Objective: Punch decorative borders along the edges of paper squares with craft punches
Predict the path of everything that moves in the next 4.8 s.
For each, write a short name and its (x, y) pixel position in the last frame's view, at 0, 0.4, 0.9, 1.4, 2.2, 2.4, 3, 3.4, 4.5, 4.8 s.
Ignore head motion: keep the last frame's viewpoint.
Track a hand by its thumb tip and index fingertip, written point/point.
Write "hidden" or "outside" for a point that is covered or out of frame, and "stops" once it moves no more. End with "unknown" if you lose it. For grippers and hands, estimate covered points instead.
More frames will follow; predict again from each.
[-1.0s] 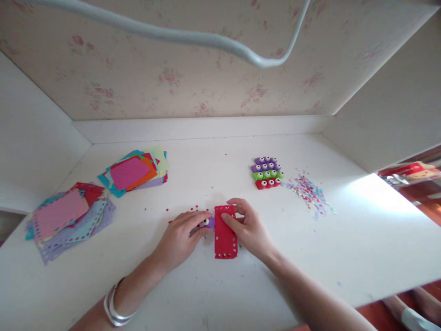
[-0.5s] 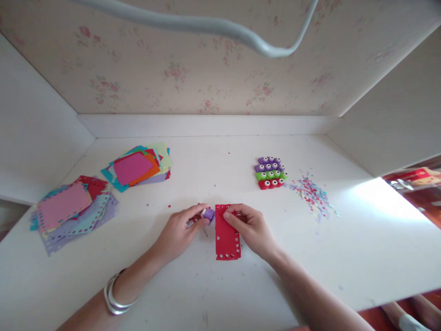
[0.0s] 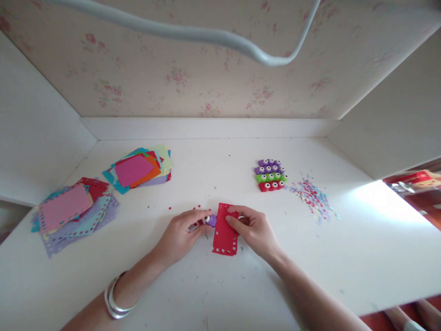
red paper square with punched border: (226, 230) (227, 234) (225, 230) (222, 231) (221, 233) (221, 234) (222, 237) (222, 237) (230, 236) (228, 252)
purple craft punch: (210, 220) (211, 224) (210, 223) (210, 223) (212, 224) (213, 223) (212, 225) (213, 225) (192, 216) (192, 216)
left hand: (209, 227)/(213, 214) (211, 230)/(215, 217) (211, 229)/(215, 218) (212, 229)/(215, 218) (212, 229)/(215, 219) (212, 221)/(216, 217) (214, 222)/(213, 223) (215, 225)/(214, 225) (216, 229)/(217, 216) (228, 245)/(230, 225)
right hand: (226, 216)/(225, 212) (227, 221)/(223, 217) (222, 229)/(220, 211) (221, 228)/(218, 209) (223, 232)/(216, 214) (224, 233)/(218, 215) (225, 230)/(225, 203) (221, 238)/(223, 208) (238, 217)/(238, 218) (238, 225)/(236, 224)

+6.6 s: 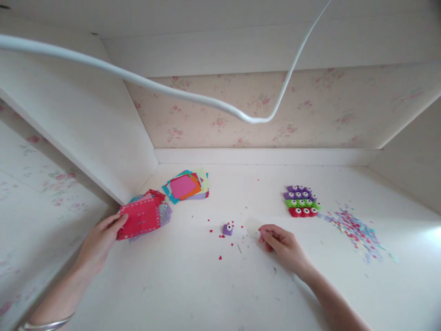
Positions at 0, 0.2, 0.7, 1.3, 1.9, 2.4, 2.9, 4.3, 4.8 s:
red paper square with punched border: (139, 218) (135, 238) (139, 208) (146, 210) stops
purple craft punch: (227, 229) (227, 229) (227, 229) (227, 229) (227, 229) (225, 230) (285, 186) hidden hidden
cluster of purple, green and red craft punches: (301, 200) (301, 200) (301, 200) (301, 200) (301, 200) (301, 200) (301, 200) (297, 199) (280, 191)
red craft punch: (312, 211) (312, 211) (312, 211) (312, 211) (312, 211) (312, 211) hidden (305, 213) (288, 202)
red craft punch: (304, 212) (304, 212) (304, 212) (304, 212) (304, 212) (304, 212) hidden (298, 214) (281, 203)
left hand: (130, 216)/(130, 217) (126, 231)/(127, 230) (128, 209)/(127, 208) (129, 211)/(129, 207) (185, 198)/(184, 191) (185, 201)/(185, 194) (185, 200)/(185, 195) (304, 214)/(285, 194) (286, 202)/(271, 185)
right hand: (261, 230)/(258, 234) (260, 231)/(258, 235) (260, 231)/(257, 236) (259, 232)/(257, 237) (258, 235)/(254, 231) (228, 230)/(223, 233) (285, 182)/(283, 186) (312, 183)/(304, 183) (295, 176)/(287, 177)

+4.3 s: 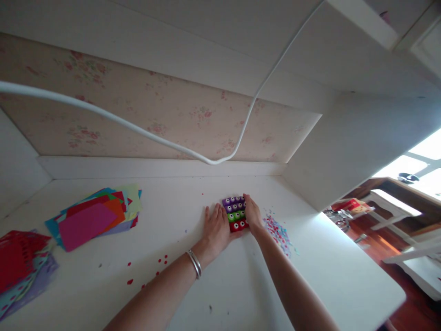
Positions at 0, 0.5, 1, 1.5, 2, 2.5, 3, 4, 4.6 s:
cluster of purple, green and red craft punches: (236, 212) (221, 205) (194, 191) (187, 185) stops
magenta paper square: (86, 225) (86, 225) (86, 225) (86, 225) (86, 225) (81, 227) (147, 253) (167, 271) (159, 268)
red craft punch: (242, 225) (228, 217) (200, 200) (192, 193) (193, 194) (193, 194) (193, 194) (195, 202) (202, 245)
red craft punch: (236, 227) (223, 218) (194, 201) (187, 195) stops
left hand: (240, 228)/(226, 209) (226, 218)/(214, 201) (198, 202)/(188, 187) (188, 198)/(179, 181) (124, 221)/(127, 213) (84, 241)/(95, 231) (131, 276)/(152, 263) (153, 283)/(171, 274) (154, 268)/(158, 261)
right hand: (246, 195)/(242, 195) (234, 190)/(228, 190) (205, 177)/(201, 181) (196, 172)/(198, 172) (212, 249)/(206, 251) (214, 285)/(208, 289) (205, 275)/(199, 276) (196, 206)/(192, 202) (203, 249)/(207, 241)

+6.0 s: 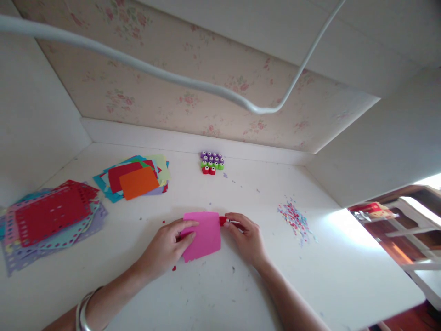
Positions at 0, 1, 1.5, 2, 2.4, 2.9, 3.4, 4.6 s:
magenta paper square: (201, 235) (205, 245) (203, 243) (199, 240) (198, 239) (204, 242) (201, 234) (201, 234)
red craft punch: (223, 221) (218, 225) (215, 224) (213, 224) (210, 222) (214, 222) (243, 211) (264, 206)
left hand: (195, 232)/(200, 225) (200, 247)/(205, 232) (209, 262)/(211, 240) (208, 263)/(211, 240) (209, 262)/(211, 240) (209, 262)/(211, 240) (207, 257)/(210, 240) (199, 246)/(206, 235)
right hand: (226, 223)/(224, 219) (224, 231)/(216, 224) (224, 231)/(217, 223) (224, 231)/(217, 224) (221, 231)/(213, 228) (222, 230)/(216, 225) (248, 213)/(246, 204) (267, 205)/(266, 203)

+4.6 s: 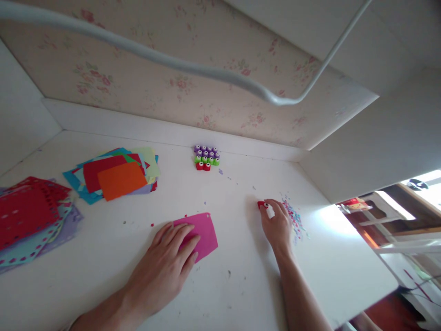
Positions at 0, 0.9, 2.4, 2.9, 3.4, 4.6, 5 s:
magenta paper square: (198, 236) (198, 236) (189, 259) stops
red craft punch: (207, 166) (207, 167) (214, 223) (211, 225) (208, 230) (208, 232) (206, 234)
left hand: (192, 252)/(200, 238) (190, 242)/(186, 218) (189, 237)/(191, 234) (189, 237)/(192, 234) (190, 239)/(192, 234) (189, 238)/(190, 238) (189, 240)/(193, 230)
right hand: (264, 204)/(263, 202) (208, 172)/(203, 165) (216, 231)/(215, 222) (214, 233)/(212, 226) (212, 236)/(207, 228) (213, 240)/(207, 234) (210, 241)/(203, 235)

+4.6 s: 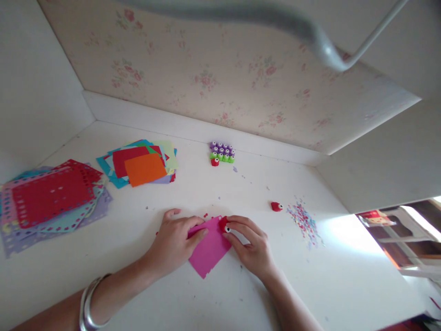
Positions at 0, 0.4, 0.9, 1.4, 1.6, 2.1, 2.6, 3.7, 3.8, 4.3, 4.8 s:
magenta paper square: (209, 246) (209, 249) (212, 251) (212, 251) (212, 251) (214, 252) (214, 256) (207, 269) (207, 268) (204, 275) (202, 270)
red craft punch: (224, 225) (221, 227) (218, 227) (217, 226) (217, 226) (216, 226) (217, 228) (226, 235) (231, 229) (251, 220) (261, 216)
left hand: (206, 229)/(207, 229) (206, 231)/(209, 221) (214, 263)/(218, 245) (215, 264)/(218, 246) (215, 263)/(218, 245) (214, 263)/(218, 246) (212, 265)/(217, 252) (210, 238)/(212, 241) (210, 237)/(213, 240) (212, 239)/(212, 244) (210, 241)/(211, 229)
right hand: (229, 233)/(224, 227) (226, 234)/(220, 227) (225, 235)/(218, 228) (224, 235)/(217, 228) (223, 235)/(217, 228) (223, 234)/(214, 234) (224, 235)/(216, 230) (230, 244)/(225, 236) (234, 239)/(231, 228) (253, 224)/(249, 216) (263, 219)/(258, 212)

